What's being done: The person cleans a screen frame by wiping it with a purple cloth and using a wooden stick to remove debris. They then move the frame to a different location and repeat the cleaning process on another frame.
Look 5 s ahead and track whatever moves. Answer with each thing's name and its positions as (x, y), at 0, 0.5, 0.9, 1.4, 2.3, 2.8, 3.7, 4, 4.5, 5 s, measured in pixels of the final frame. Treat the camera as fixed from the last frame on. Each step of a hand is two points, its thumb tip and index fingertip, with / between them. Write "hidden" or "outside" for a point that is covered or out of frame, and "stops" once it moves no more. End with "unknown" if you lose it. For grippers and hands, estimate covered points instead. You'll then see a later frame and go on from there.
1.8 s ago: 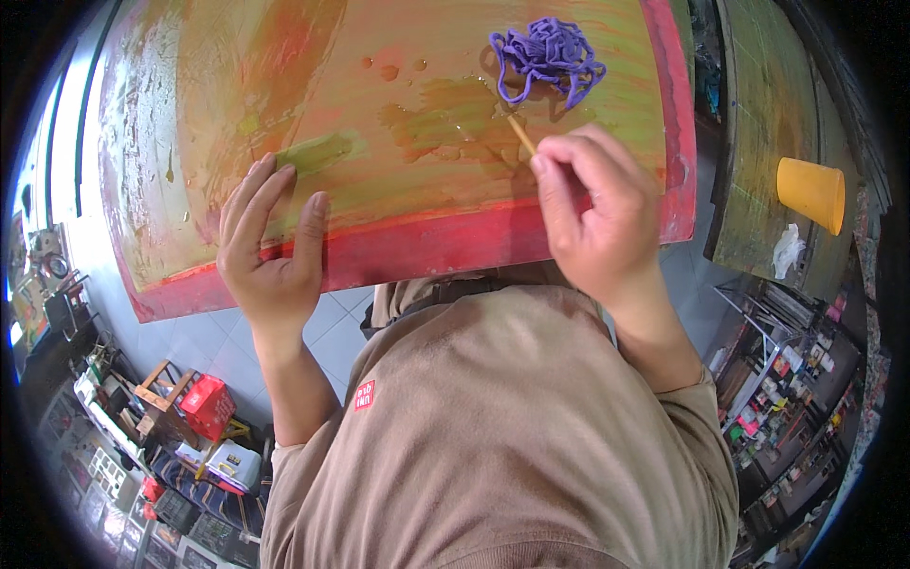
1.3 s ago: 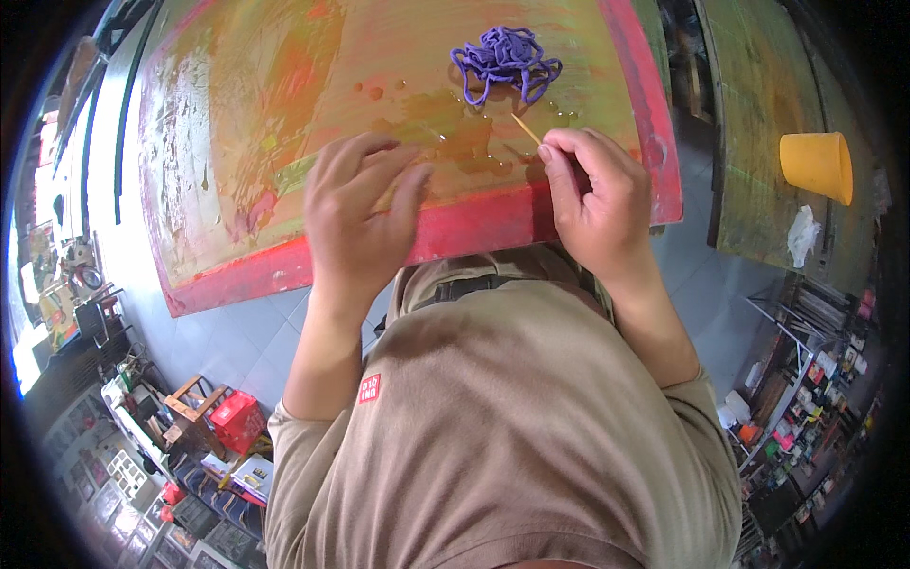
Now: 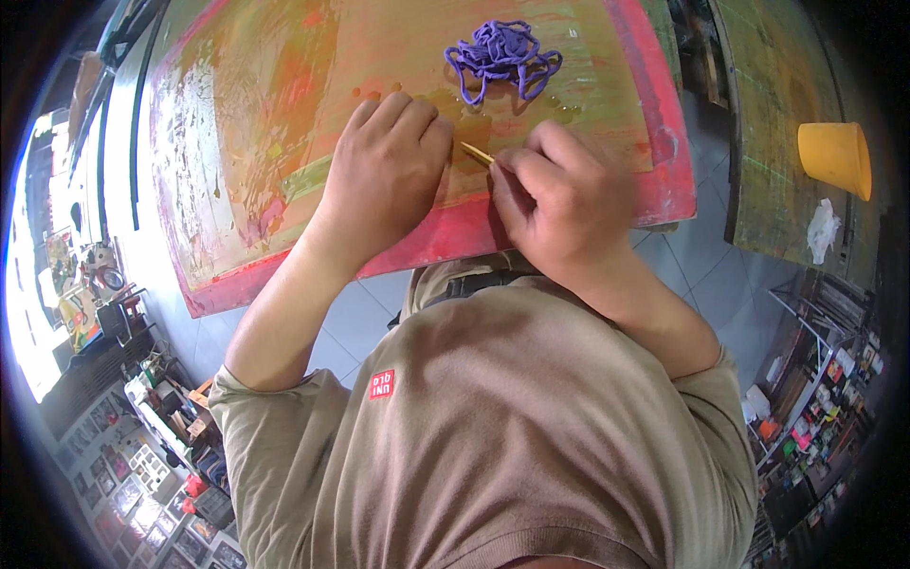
thin wooden stick: (478, 152) (464, 150) (474, 147) (469, 148) (484, 137) (469, 124) (479, 132) (471, 129) (467, 135) (462, 126)
left hand: (433, 153)/(435, 144) (435, 150)/(434, 134) (440, 144)/(436, 133) (433, 149)/(433, 139) (457, 139)/(453, 130) (448, 138)/(445, 138) (446, 137)/(448, 129) (440, 137)/(442, 130) (436, 138)/(441, 135) (430, 135)/(436, 135)
right hand: (505, 168)/(517, 165) (488, 178)/(495, 175) (492, 173)/(506, 177) (492, 176)/(503, 181) (537, 151)/(529, 148) (513, 125)/(493, 116) (521, 127)/(521, 127) (509, 127)/(513, 128) (506, 142)/(510, 143) (496, 130)/(485, 120)

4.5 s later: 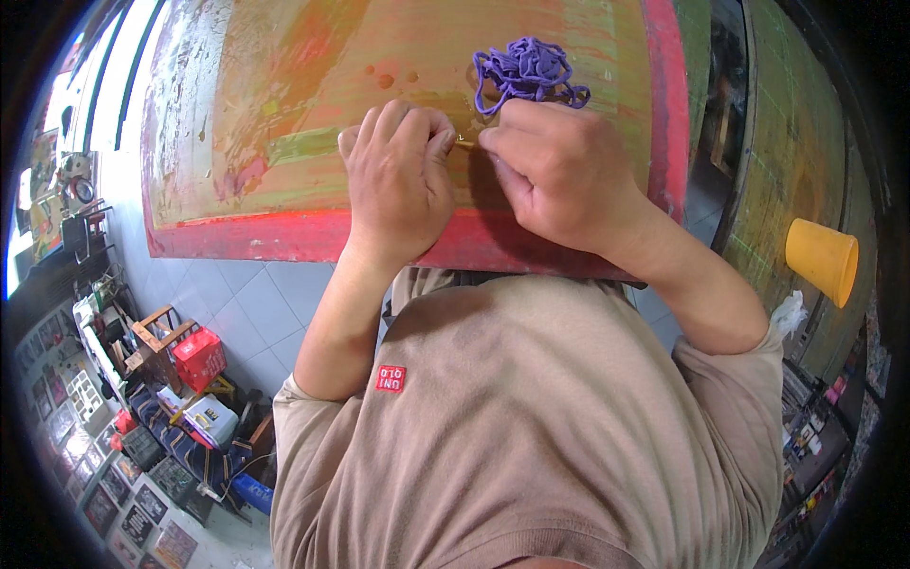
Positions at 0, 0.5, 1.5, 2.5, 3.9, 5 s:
thin wooden stick: (469, 144) (468, 134) (466, 131) (502, 90) (452, 138) (441, 138)
left hand: (437, 137)/(443, 136) (432, 133)/(438, 134) (430, 133)/(436, 132) (445, 137)/(449, 125) (421, 126)/(423, 130) (408, 123)/(410, 124)
right hand: (506, 161)/(510, 164) (500, 146)/(492, 134) (492, 131)/(489, 127) (524, 95)/(525, 94) (480, 143)/(481, 135) (466, 148)/(483, 155)

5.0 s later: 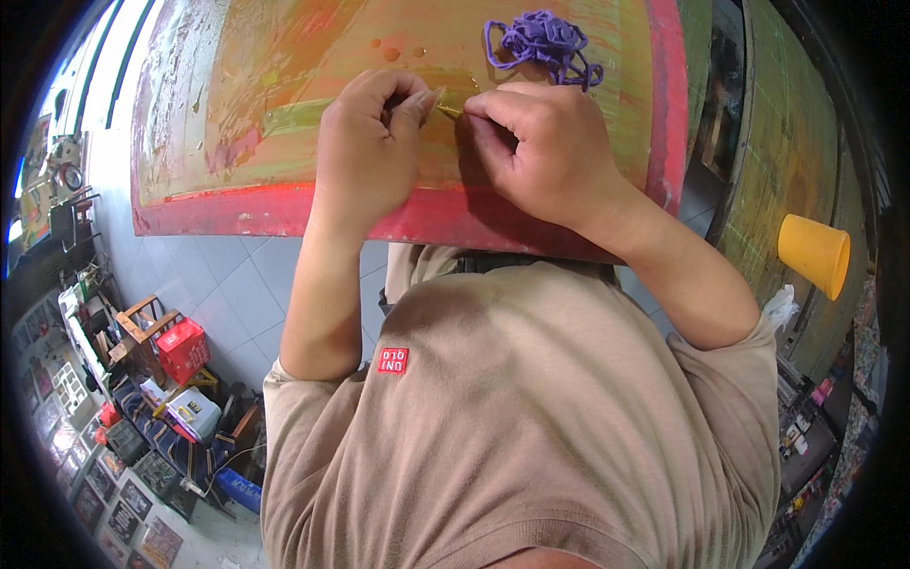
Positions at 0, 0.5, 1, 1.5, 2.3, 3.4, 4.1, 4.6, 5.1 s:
thin wooden stick: (451, 111) (460, 112) (459, 103) (447, 111) (441, 115) (433, 122) (427, 115) (431, 93) (418, 117)
small piece of clear tape: (442, 102) (436, 104) (430, 106) (426, 106) (416, 108) (402, 112) (394, 106) (387, 105) (383, 104)
left hand: (417, 96)/(418, 97) (432, 108)/(443, 97) (427, 94)/(426, 52) (415, 95)/(401, 45) (398, 88)/(380, 46) (387, 85)/(367, 48) (373, 85)/(346, 50) (362, 85)/(336, 56) (358, 83)/(328, 60)
right hand: (476, 121)/(492, 130) (482, 117)/(484, 109) (491, 105)/(492, 97) (485, 116)/(478, 107) (478, 111)/(468, 104) (466, 121)/(463, 120) (457, 116)/(454, 116) (459, 100)/(456, 98) (449, 117)/(447, 117)

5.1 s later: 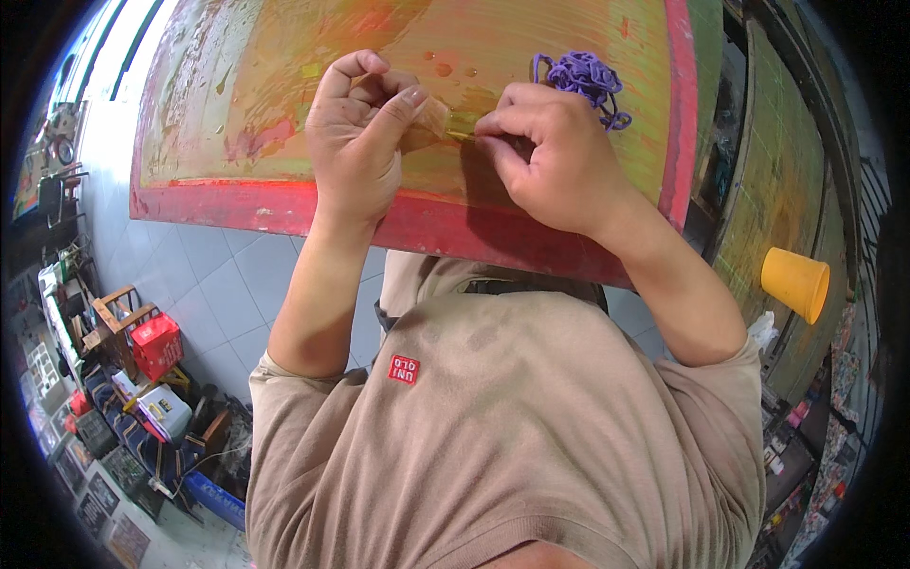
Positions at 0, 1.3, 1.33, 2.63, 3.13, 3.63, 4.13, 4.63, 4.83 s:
thin wooden stick: (462, 135) (464, 125) (463, 127) (736, 342) (705, 421) (736, 380) (744, 343) (768, 353) (754, 325)
small piece of clear tape: (434, 118) (415, 106) (400, 93) (704, 240) (765, 300) (746, 334) (742, 310) (775, 363) (769, 329)
left hand: (413, 93)/(385, 64) (375, 84)/(351, 67) (363, 76)/(337, 60) (706, 228)/(719, 216) (753, 308)/(757, 309) (777, 317)/(775, 308) (769, 283)/(765, 278) (772, 289)/(769, 282) (764, 284)/(762, 273)
right hand: (493, 140)/(488, 139) (489, 128)/(491, 120) (488, 128)/(489, 121) (739, 361)/(742, 359) (707, 430)/(710, 429) (735, 396)/(740, 394) (749, 360)/(755, 361) (765, 364)/(769, 363) (756, 341)/(761, 339)

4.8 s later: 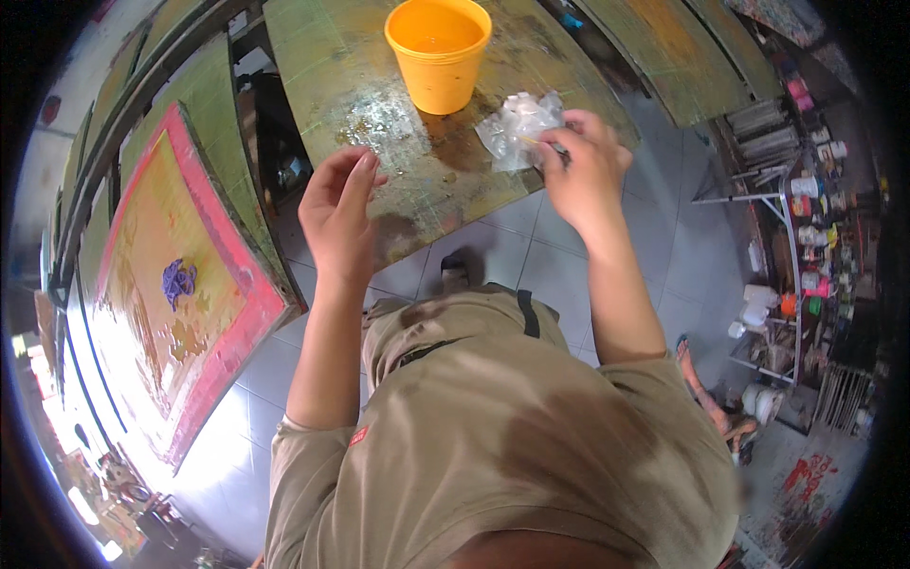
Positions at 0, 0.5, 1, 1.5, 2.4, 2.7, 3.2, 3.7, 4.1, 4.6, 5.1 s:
thin wooden stick: (532, 141) (536, 111) (537, 140) (432, 194) hidden hidden (409, 188) stops
stringy purple cloth: (178, 282) (178, 282) (178, 282) (178, 282) (179, 337) (187, 313) (146, 405) stops
left hand: (363, 159)/(364, 151) (237, 283)/(238, 272) (254, 271)/(255, 260) (224, 269)/(216, 261) (188, 347)/(179, 329) (218, 328)/(204, 308) (167, 407)/(153, 398) (237, 413)/(208, 351) (225, 332)/(205, 264) (207, 247)/(185, 199) (213, 296)/(210, 233)
right hand: (550, 149)/(551, 139) (548, 124)/(537, 121) (550, 144)/(542, 123) (454, 189)/(454, 181) (379, 170)/(376, 141) (322, 183)/(316, 157) (247, 229)/(235, 209) (238, 263)/(226, 248) stops

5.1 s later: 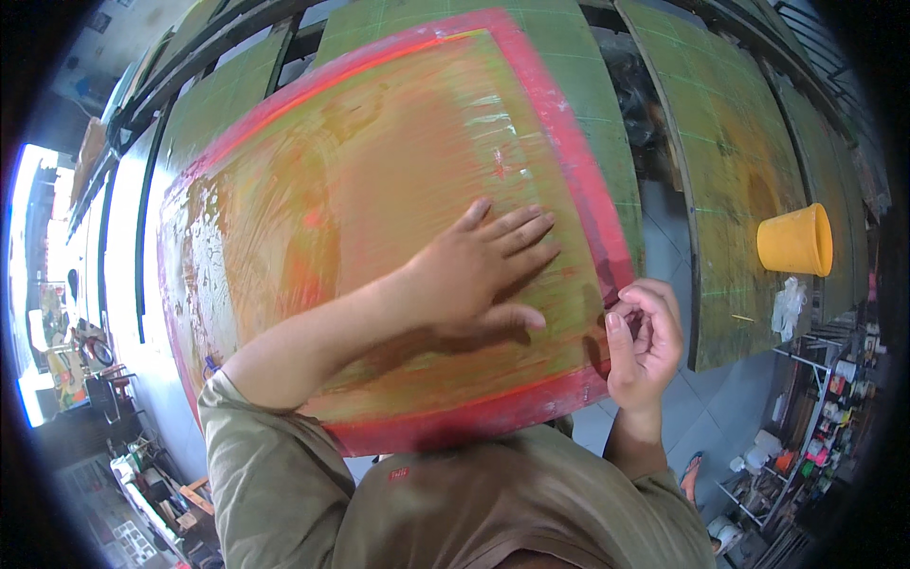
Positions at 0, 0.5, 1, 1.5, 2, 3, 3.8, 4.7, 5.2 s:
stringy purple cloth: (212, 364) (212, 364) (212, 364) (212, 364) (212, 364) (293, 346) (338, 370) (338, 358) (133, 296)
left hand: (536, 324)/(545, 232) (372, 102)/(323, 79) (473, 185)/(470, 138) (519, 209)/(505, 137) (492, 464)/(529, 417) (340, 381)/(325, 348) (303, 417)/(259, 398) (340, 383)/(339, 362) (131, 297)/(125, 289)
right hand: (612, 314)/(624, 293) (611, 309)/(622, 289) (615, 306)/(626, 288) (695, 305)/(697, 281) (702, 301)/(687, 275) (695, 269)/(689, 249) (693, 251)/(692, 236) (692, 257)/(690, 245) (680, 259)/(678, 248)

